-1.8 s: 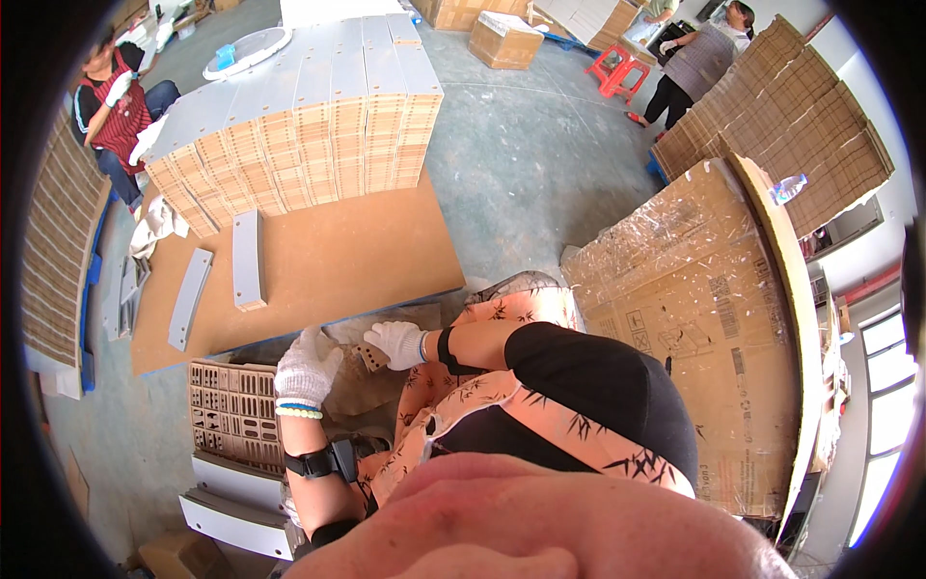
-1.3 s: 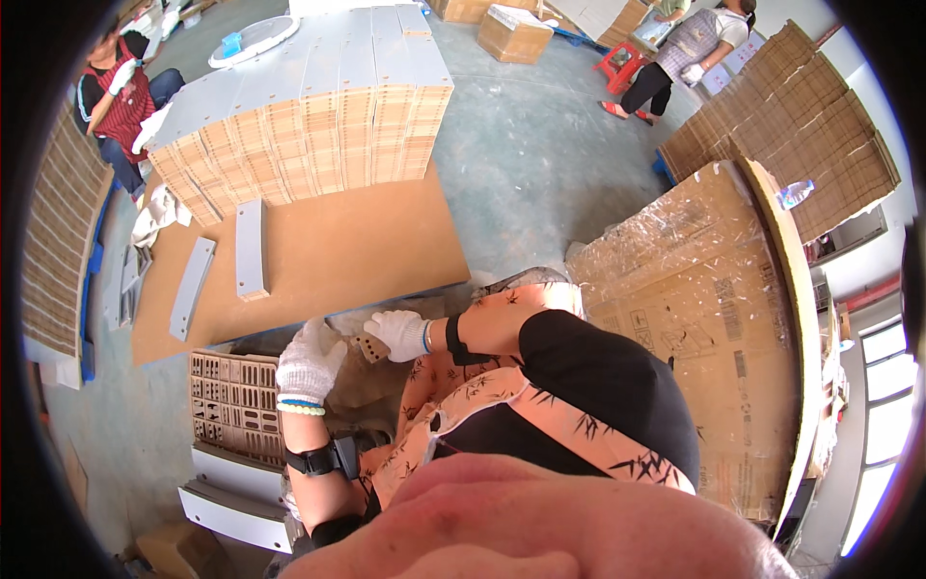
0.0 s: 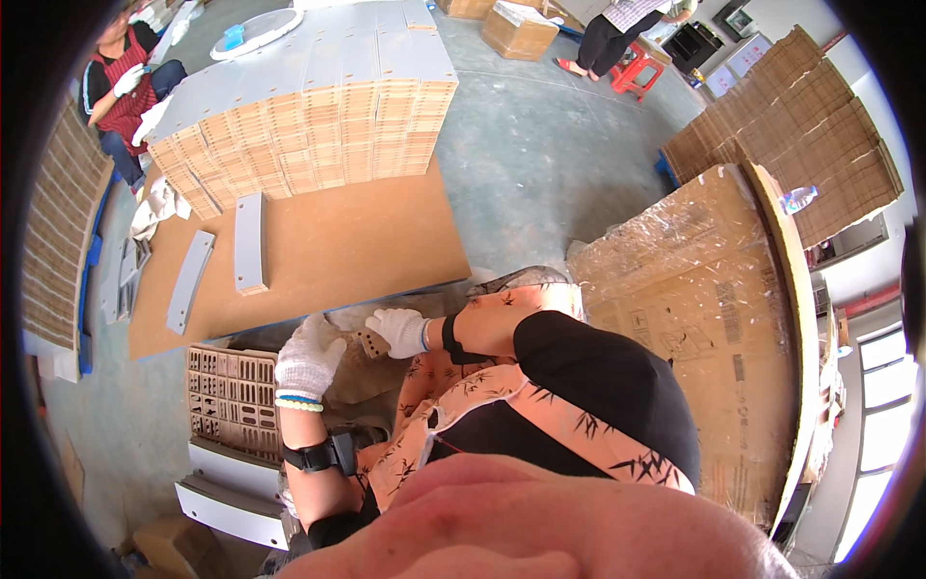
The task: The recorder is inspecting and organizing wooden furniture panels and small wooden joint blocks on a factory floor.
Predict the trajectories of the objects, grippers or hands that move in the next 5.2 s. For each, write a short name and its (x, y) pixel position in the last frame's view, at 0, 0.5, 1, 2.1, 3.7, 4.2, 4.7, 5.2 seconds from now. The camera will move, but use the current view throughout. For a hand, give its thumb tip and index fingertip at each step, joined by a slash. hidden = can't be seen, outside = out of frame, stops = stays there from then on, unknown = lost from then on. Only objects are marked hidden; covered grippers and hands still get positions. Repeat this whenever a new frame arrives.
stack of grey wooden panels: (354, 329) (353, 332) (356, 335) (295, 309) (223, 325) (221, 330) (224, 336) (227, 336)
single grey panel with holes: hidden hidden hidden hidden (323, 223) (351, 287) (213, 372) (211, 412)
left hand: (338, 343)/(317, 314) (337, 346)/(318, 323) (337, 344)/(317, 318) (256, 307)/(273, 272) (201, 349)/(201, 314) (198, 353)/(198, 317) (197, 354)/(196, 315) (198, 356)/(204, 312)
right hand: (392, 350)/(376, 328) (394, 345)/(378, 329) (403, 344)/(386, 326) (381, 346)/(350, 333) (394, 237)/(394, 226) (385, 283)/(383, 269) (270, 338)/(255, 316) (236, 389)/(239, 372)

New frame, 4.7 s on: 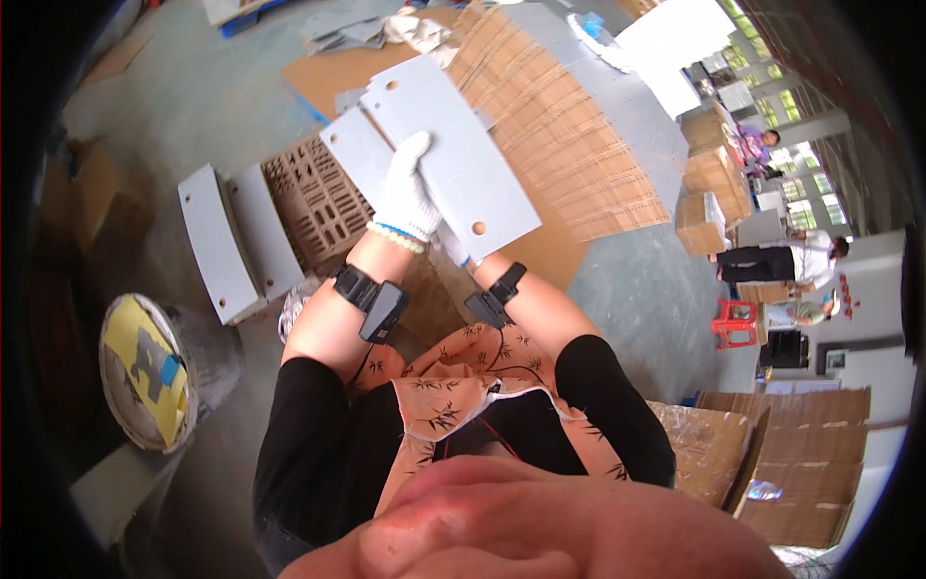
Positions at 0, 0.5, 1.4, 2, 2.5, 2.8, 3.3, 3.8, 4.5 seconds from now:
stack of grey wooden panels: (451, 156) (473, 162) (413, 148) (436, 163) (423, 167) (421, 167) (420, 164) stops
single grey panel with holes: (362, 156) (324, 170) (485, 250) (483, 264) (478, 270) (477, 264) (499, 237) (556, 219) (599, 224)
left hand: (431, 136)/(446, 119) (447, 138)/(468, 129) (401, 116)/(406, 100) (422, 137)/(434, 129) (412, 138)/(420, 132) (415, 138)/(420, 132) unknown
right hand: (434, 199)/(436, 175) (379, 187)/(380, 183) (480, 327)/(492, 293) (484, 295)/(473, 283) (472, 293)/(459, 286) (467, 287)/(455, 276) (483, 282)/(476, 249) (523, 269)/(529, 227) (572, 273)/(578, 224)

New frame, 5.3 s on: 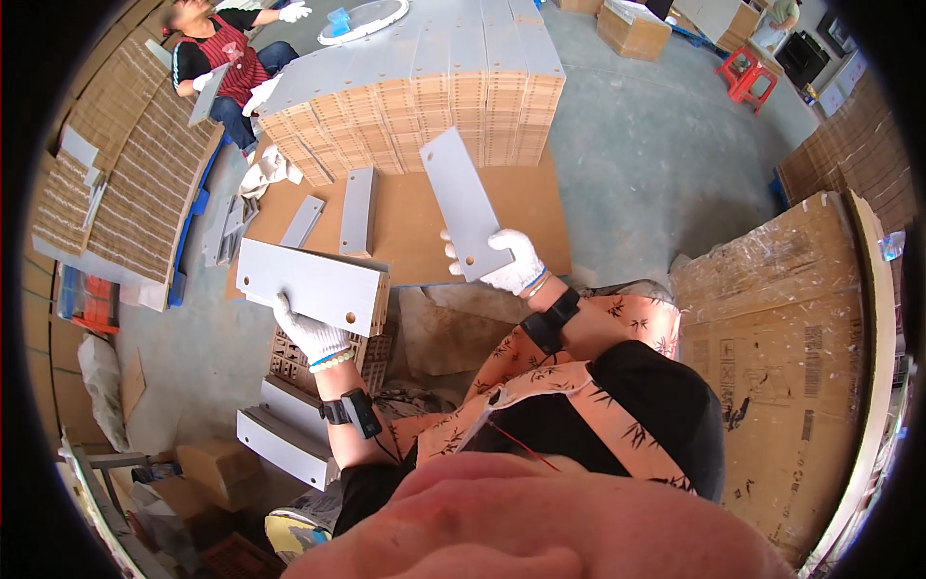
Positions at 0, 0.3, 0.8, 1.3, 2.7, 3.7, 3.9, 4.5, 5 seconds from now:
stack of grey wooden panels: (311, 285) (306, 286) (307, 290) (315, 293) (314, 283) (306, 291) (302, 290) (321, 271) (339, 268)
single grey panel with holes: (464, 203) (465, 262) (474, 289) (466, 285) (300, 416) (300, 414) (297, 413) (289, 410) (289, 410)
single grey panel with holes: hidden hidden hidden hidden hidden hidden hidden (323, 262) (389, 264)
left hand: (278, 294)/(292, 264) (274, 296)/(287, 265) (273, 304)/(283, 273) (270, 300)/(274, 278) (274, 287)/(285, 254) (272, 301)/(281, 273) (268, 300)/(276, 270) (283, 284)/(296, 249) (325, 252)/(334, 235)
right hand: (496, 239)/(457, 218) (481, 281)/(468, 272) (499, 324)/(497, 286) (505, 312)/(495, 278) (358, 411)/(318, 391) (362, 406)/(319, 405) unknown

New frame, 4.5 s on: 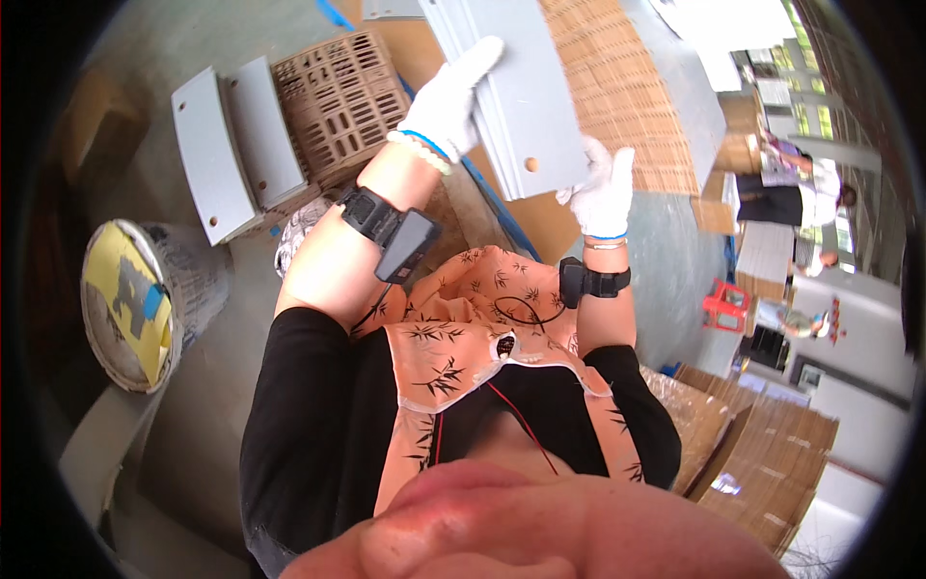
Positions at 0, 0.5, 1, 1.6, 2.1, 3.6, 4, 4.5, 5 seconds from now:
stack of grey wooden panels: (514, 84) (491, 92) (512, 75) (425, 64) (426, 88) hidden (461, 139) (377, 110) (371, 108)
single grey panel with holes: (527, 84) (531, 142) (535, 171) (502, 209) (501, 209) (482, 137) hidden hidden hidden
stained brown sheet: (463, 214) (463, 214) (463, 214) (463, 214) (463, 214) (463, 214) (430, 216) (407, 231) (401, 249)
left hand: (491, 49)/(510, 45) (512, 75)/(514, 71) (523, 103)/(521, 93) (411, 8)/(416, 7) (421, 14)/(427, 1) (426, 1)/outside (459, 17)/(459, 9) (398, 40)/(382, 40) (405, 45)/(378, 38)
right hand: (596, 145)/(562, 127) (562, 220)/(562, 211) (575, 219)/(512, 197) (499, 254)/(526, 224) (501, 255)/(528, 229) (452, 154)/(458, 124) (456, 276)/(455, 272) (428, 296)/(426, 296) (419, 317)/(413, 317)

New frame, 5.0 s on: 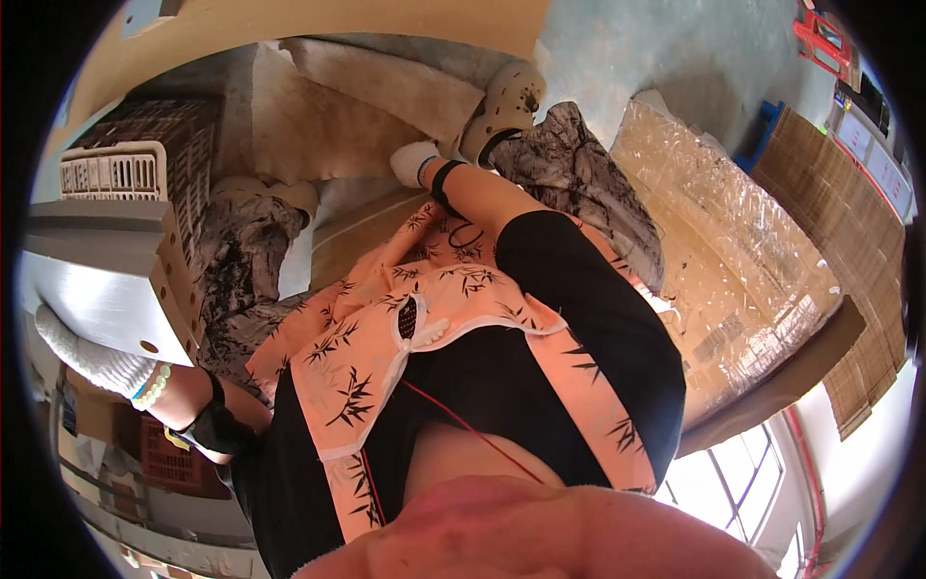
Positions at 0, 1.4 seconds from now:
stack of grey wooden panels: (110, 282) (131, 284)
stained brown sheet: (340, 123) (356, 111)
left hand: (55, 303)/(55, 267) (73, 292)/(66, 273)
right hand: (408, 171)/(405, 170) (497, 65)/(517, 67)

